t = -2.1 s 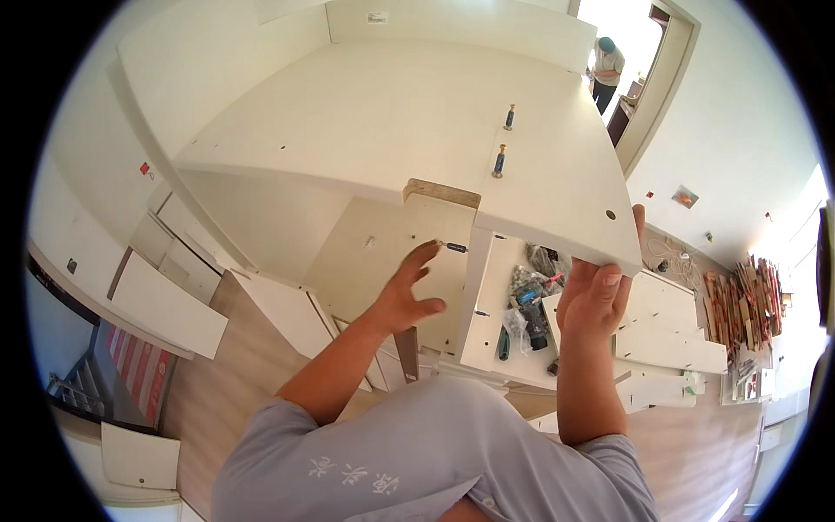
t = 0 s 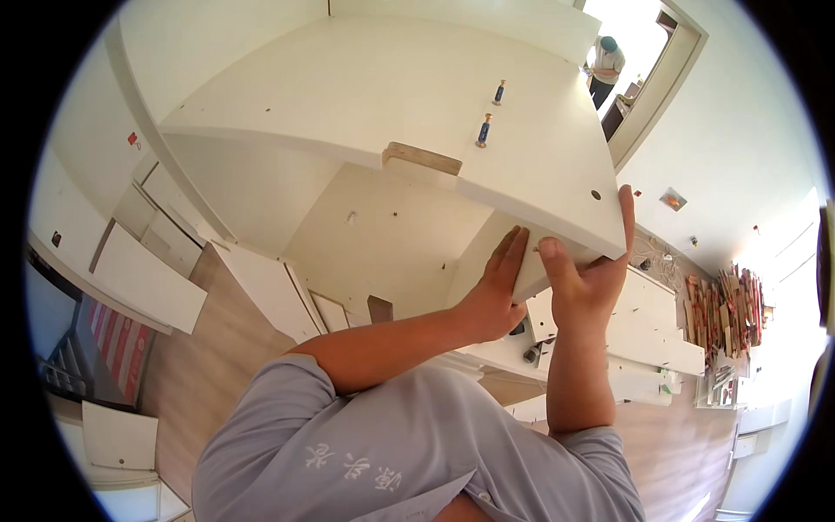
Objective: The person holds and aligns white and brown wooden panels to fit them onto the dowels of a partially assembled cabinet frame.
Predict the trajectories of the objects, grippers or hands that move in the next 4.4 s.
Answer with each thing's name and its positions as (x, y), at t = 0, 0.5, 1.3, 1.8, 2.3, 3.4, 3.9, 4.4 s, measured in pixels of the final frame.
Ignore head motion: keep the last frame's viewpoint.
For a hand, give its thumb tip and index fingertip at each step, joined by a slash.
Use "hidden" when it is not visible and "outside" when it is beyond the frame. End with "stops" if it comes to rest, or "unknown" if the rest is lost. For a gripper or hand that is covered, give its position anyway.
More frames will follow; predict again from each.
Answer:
large white divider panel: (496, 254) (517, 262) (561, 275) (574, 268) (574, 256) (577, 262) (575, 265) (570, 263)
long brown wooden strip: (380, 311) (380, 311) (392, 341) (401, 369) (356, 394) (345, 328) (325, 337) (366, 321)
white notched shelf panel: (391, 91) (425, 97) stops
left hand: (518, 297)/(521, 233) (551, 311)/(557, 250) (384, 334)/(381, 319) (399, 379)/(394, 369) (456, 445)/(441, 401) outside/(604, 386) unknown
right hand: (548, 243)/(619, 193) (572, 274)/(590, 244) (606, 304)/(622, 279) (608, 303)/(624, 274) (602, 319)/(618, 289) (603, 335)/(640, 278) (602, 333)/(638, 278) (592, 336)/(633, 280)

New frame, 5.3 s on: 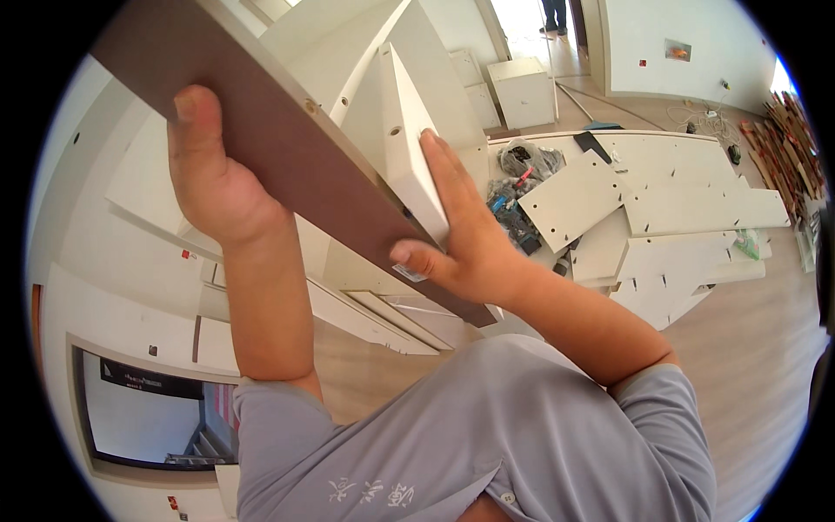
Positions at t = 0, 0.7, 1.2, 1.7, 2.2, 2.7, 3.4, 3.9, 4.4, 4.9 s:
large white divider panel: (407, 150) (465, 178) (404, 191) (410, 182) (400, 173) (406, 182) (380, 198) (349, 201) (349, 193) (340, 200)
long brown wooden strip: (307, 176) (381, 200) (353, 208) (355, 203) (330, 188) (341, 178) (311, 188) (281, 221) (291, 208) (279, 219)
white notched shelf panel: (320, 59) (320, 59) (320, 59) (320, 59) (320, 59) (320, 59) (196, 173) (263, 127) (286, 107) (304, 92)
left hand: (174, 105)/(211, 51) (249, 87)/(255, 47) (416, 293)/(365, 231) (447, 270)/(369, 237) (424, 268)/(354, 230) (431, 276)/(361, 241) (405, 264)/(338, 241) (368, 246)/(313, 230) (366, 229)/(313, 214) (354, 242)/(302, 224)
right hand: (395, 254)/(432, 137) (412, 270)/(449, 150) (399, 273)/(423, 161) (425, 229)/(435, 159) (410, 231)/(430, 161) (406, 46)/(422, 39) (381, 20)/(396, 10) (376, 1)/outside (367, 8)/(365, 8) outside/(364, 5)

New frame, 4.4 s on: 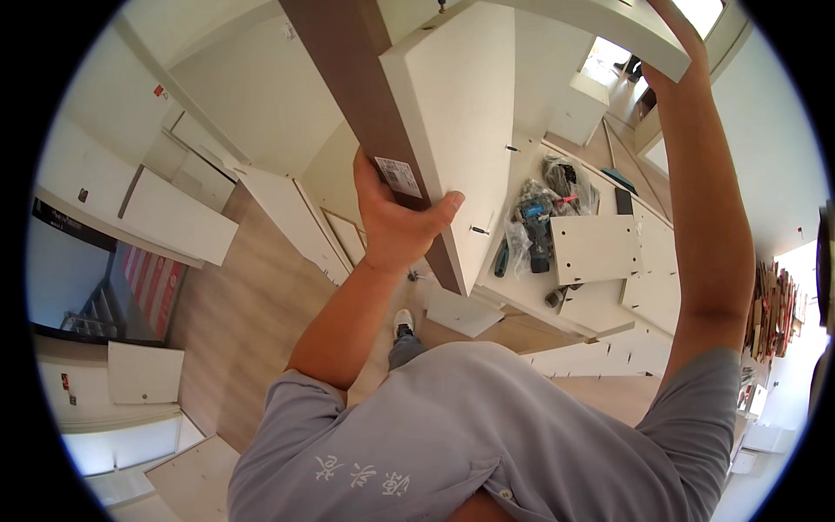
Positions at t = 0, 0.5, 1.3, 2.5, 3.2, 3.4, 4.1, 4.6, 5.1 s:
large white divider panel: (459, 137) (441, 137) (460, 146) (468, 122) (457, 115) (467, 106) (457, 115) stops
long brown wooden strip: (365, 104) (338, 110) (327, 110) (367, 92) (354, 82) (370, 74) (347, 70) (366, 82) (324, 71)
white notched shelf panel: (574, 10) (616, 26) outside outside outside outside outside outside outside
left hand: (455, 193)/(389, 129) (428, 198)/(365, 133) (435, 236)/(365, 149) (447, 190)/(379, 112) (441, 183)/(371, 107) (450, 169)/(383, 92) (435, 177)/(367, 101) (435, 191)/(371, 114) (433, 188)/(362, 116)

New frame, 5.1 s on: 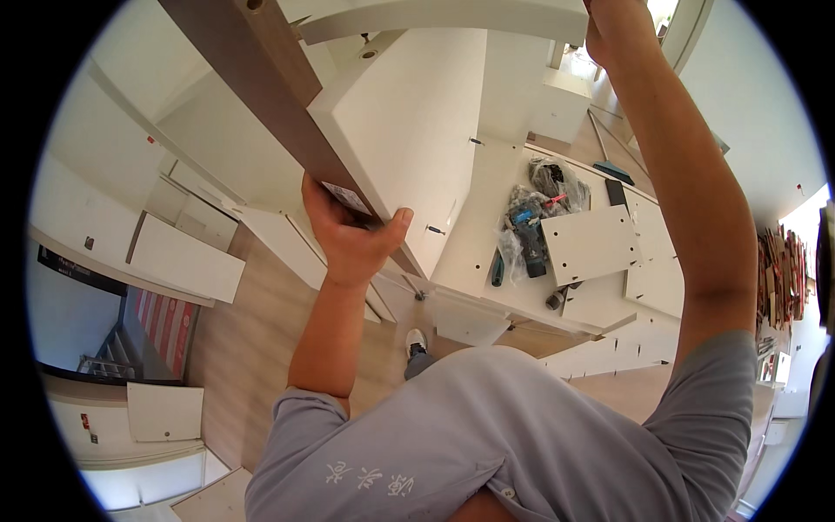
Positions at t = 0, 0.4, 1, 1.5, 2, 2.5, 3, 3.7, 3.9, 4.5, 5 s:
large white divider panel: (420, 137) (413, 136) (417, 148) (427, 146) (447, 138) (445, 137) (450, 130) (429, 136) (431, 142) (426, 145) (425, 117)
long brown wooden strip: (287, 117) (304, 119) (293, 119) (326, 123) (359, 113) (361, 113) (371, 125) (337, 131) (341, 127) (328, 125) (328, 125)
white notched shelf panel: (424, 13) (420, 18) (401, 8) (414, 17) (448, 6) (442, 8) (473, 15) (437, 21) (425, 26) (413, 28) (552, 0)
left hand: (402, 211)/(328, 153) (406, 198)/(334, 144) (408, 208)/(339, 160) (413, 193)/(347, 142) (433, 202)/(363, 148) (439, 201)/(370, 149) (439, 201)/(376, 150) (420, 195)/(354, 145) (421, 197)/(356, 147) (417, 200)/(360, 156) (414, 197)/(361, 153)

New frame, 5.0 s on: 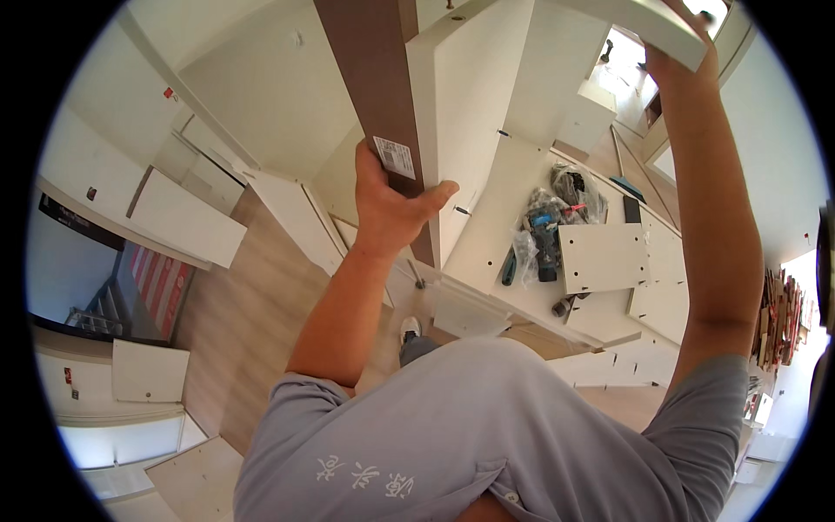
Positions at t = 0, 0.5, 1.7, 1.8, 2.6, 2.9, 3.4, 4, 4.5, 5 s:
large white divider panel: (470, 104) (473, 109) (492, 108) (495, 106) (490, 130) (490, 141) (532, 148) (513, 121) (497, 98) (460, 112)
long brown wooden strip: (381, 91) (384, 97) (418, 69) (426, 66) (557, 171) (562, 186) (571, 190) (514, 158) (479, 89) (348, 66)
white notched shelf panel: (613, 13) (684, 19) outside outside outside outside outside outside outside outside
left hand: (448, 184)/(398, 131) (448, 184)/(395, 133) (452, 184)/(401, 138) (454, 188)/(404, 141) (457, 243)/(428, 191) (412, 212)/(424, 188) (435, 211)/(450, 205) (434, 235)/(437, 213) (436, 224)/(437, 199) (457, 145)/(365, 79)
right hand: outside (661, 7)/outside outside (697, 1)/outside outside outside outside (659, 18)/(618, 11) (791, 169)/(727, 87) (704, 94)/(658, 30)

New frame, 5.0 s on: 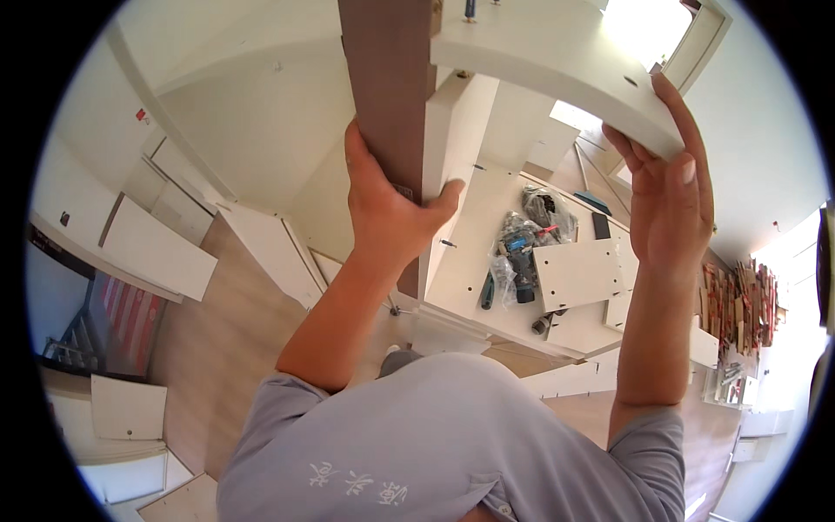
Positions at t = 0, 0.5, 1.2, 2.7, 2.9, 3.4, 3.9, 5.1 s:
large white divider panel: (457, 150) (449, 196) stops
long brown wooden strip: (391, 117) outside outside outside outside outside outside outside
white notched shelf panel: (476, 33) (395, 25) stops
small white panel with holes: (577, 274) (577, 274) (577, 274) (711, 253) (747, 229) hidden outside outside
left hand: (456, 184)/(367, 115) (440, 182)/(362, 125) (414, 180)/(327, 134) (427, 183)/(356, 129) (441, 188)/(367, 129) (396, 186)/(365, 128) (305, 69)/(302, 47) (414, 27)/(435, 0)
right hand: (692, 150)/(652, 84) (580, 215)/(601, 149) (537, 359)/(538, 354) (703, 308)/(700, 272) (746, 302)/(749, 263) unknown

